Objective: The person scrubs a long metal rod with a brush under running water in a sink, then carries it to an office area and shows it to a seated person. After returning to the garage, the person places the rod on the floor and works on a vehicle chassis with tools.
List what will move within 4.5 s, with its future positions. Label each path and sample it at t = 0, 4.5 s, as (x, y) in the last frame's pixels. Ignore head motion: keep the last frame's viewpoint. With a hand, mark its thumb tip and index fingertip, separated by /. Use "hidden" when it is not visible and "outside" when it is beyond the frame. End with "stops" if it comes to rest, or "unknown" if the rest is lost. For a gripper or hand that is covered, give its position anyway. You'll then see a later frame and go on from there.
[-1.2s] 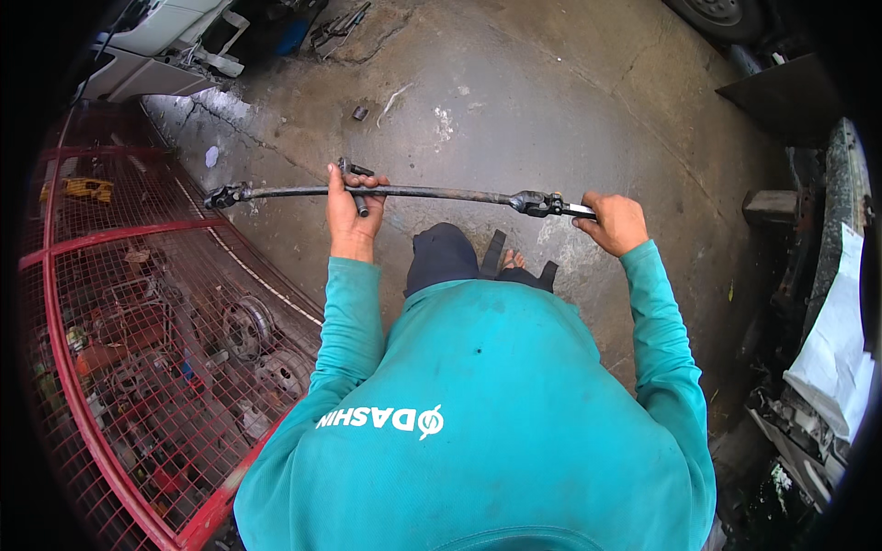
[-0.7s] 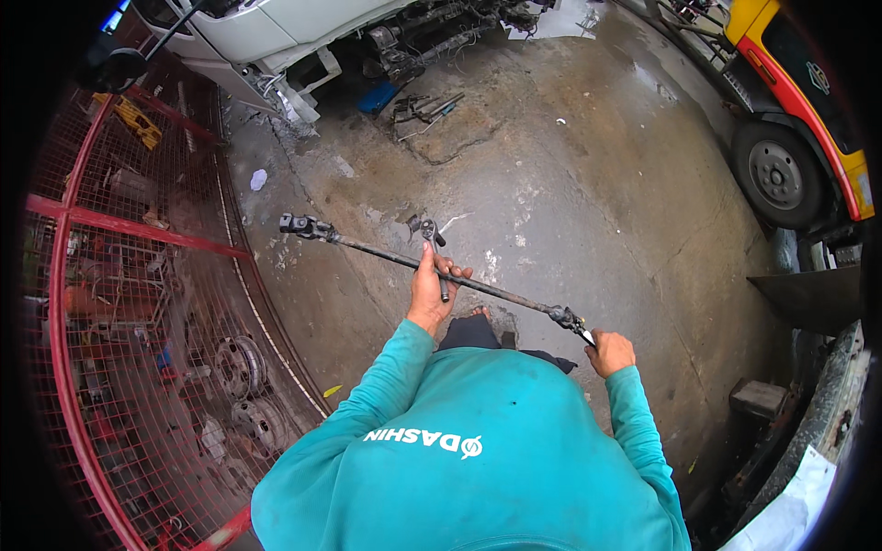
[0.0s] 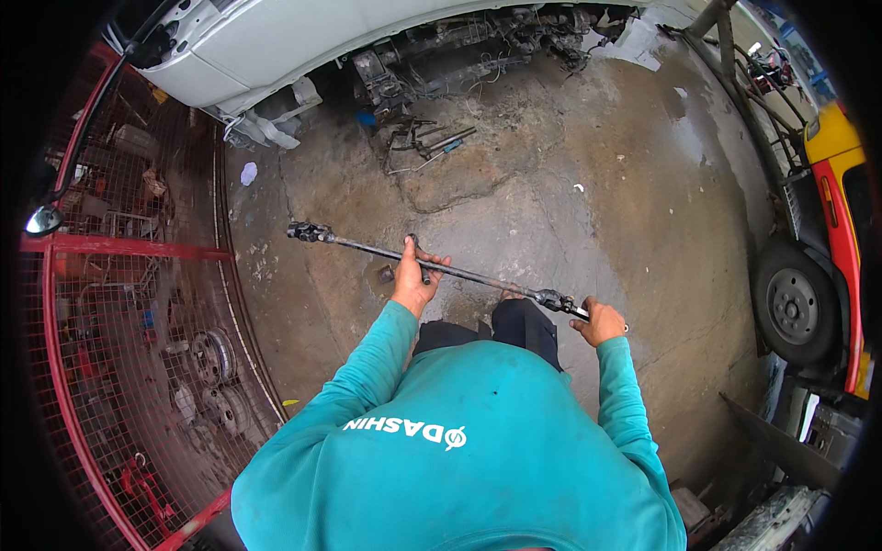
chrome ratchet wrench with socket: (419, 259) (475, 160)
left hand: (405, 240)/(420, 258) (388, 92)/(390, 85)
right hand: (572, 324)/(587, 310) (510, 59)/(505, 57)

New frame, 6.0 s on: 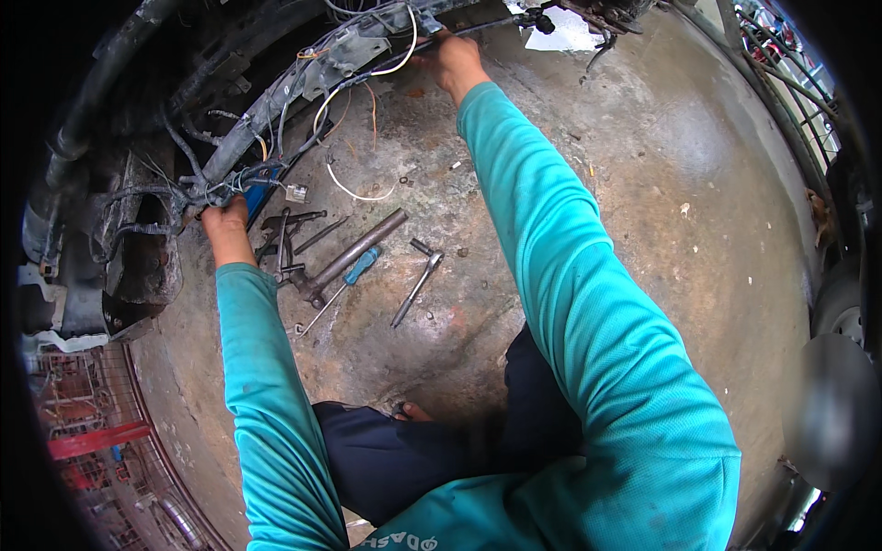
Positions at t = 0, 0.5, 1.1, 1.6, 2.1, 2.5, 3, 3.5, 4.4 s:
long metal steering shaft with universal joints: (351, 83) (371, 90) (366, 89) (356, 97) (429, 55) (400, 62) (360, 68) (424, 55) (377, 80)
left hand: (205, 188)/(211, 171) (207, 181)/(218, 164) (202, 192)/(211, 177) (202, 183)/(213, 167) (222, 179)/(216, 167) (224, 175)/(221, 164) (219, 168)/(219, 158) (225, 164)/(228, 152) (205, 182)/(211, 172)
right hand: (442, 30)/(435, 27) (550, 29)/(524, 29) (542, 17)/(539, 21) (539, 16)/(530, 15) (552, 3)/(543, 6) (531, 15)/(535, 5) (539, 2)/outside (553, 15)/(560, 2) (533, 14)/(527, 16)

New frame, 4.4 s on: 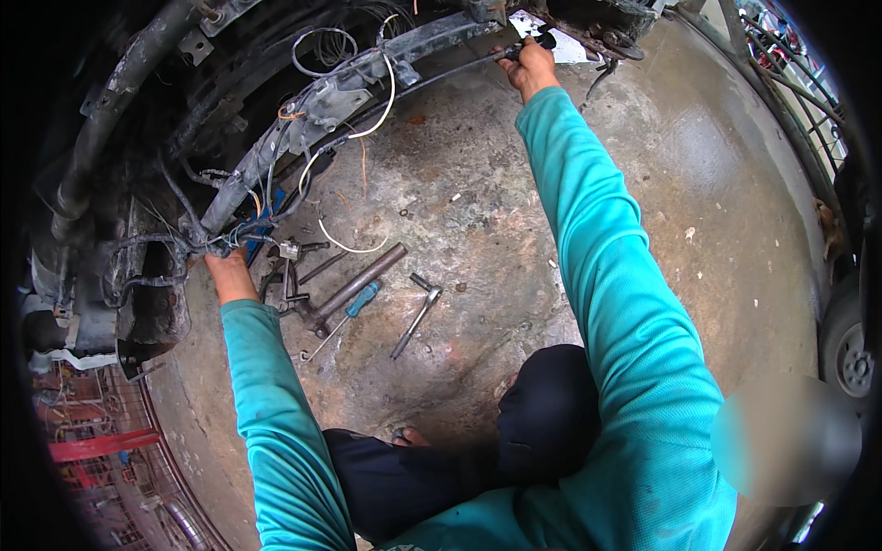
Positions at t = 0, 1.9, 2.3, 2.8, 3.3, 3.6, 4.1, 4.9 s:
long metal steering shaft with universal joints: (369, 113) (414, 136) (375, 215) (365, 213) (368, 228) (354, 222) (349, 249) (372, 283)
left hand: (207, 215)/(212, 203) (236, 230)/(245, 221) (231, 259)/(240, 259) (208, 292)/(222, 285) (205, 277)/(219, 284) (196, 311)/(213, 301) (197, 292)/(214, 299) (229, 291)/(241, 298)
right hand: (529, 35)/(523, 36) (562, 61)/(555, 61) (545, 117)/(535, 120) (538, 126)/(529, 132) (539, 112)/(521, 129) (547, 112)/(519, 128) (550, 107)/(527, 129) (516, 188)/(516, 195)

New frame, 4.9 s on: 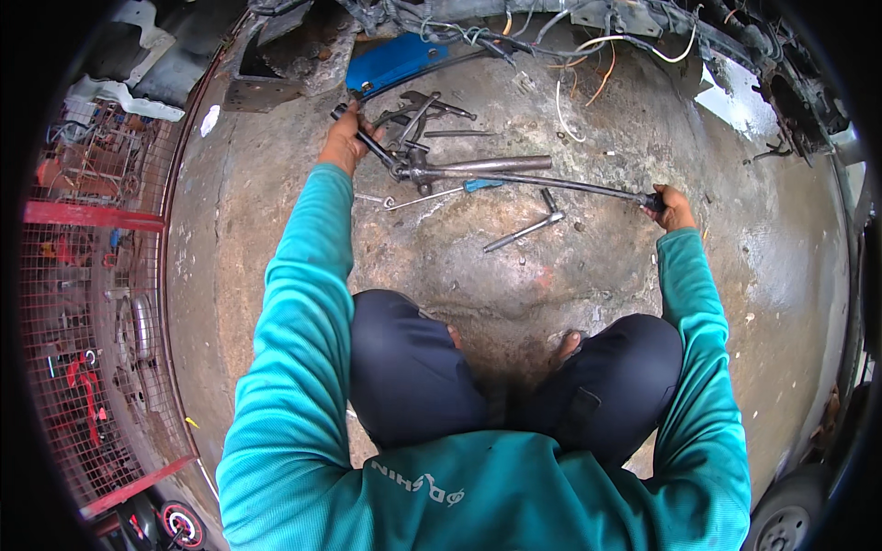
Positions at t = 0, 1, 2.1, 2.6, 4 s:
long metal steering shaft with universal joints: (496, 176) (508, 219) (540, 206) stops
left hand: (353, 102)/(362, 114) (357, 234)/(367, 244) (520, 280)/(523, 260) (515, 279)/(537, 258) (588, 266)/(591, 247)
right hand: (661, 185)/(656, 190) (700, 228)/(692, 213) (504, 363)/(489, 345) (509, 367)/(481, 346) (581, 371)/(586, 345)

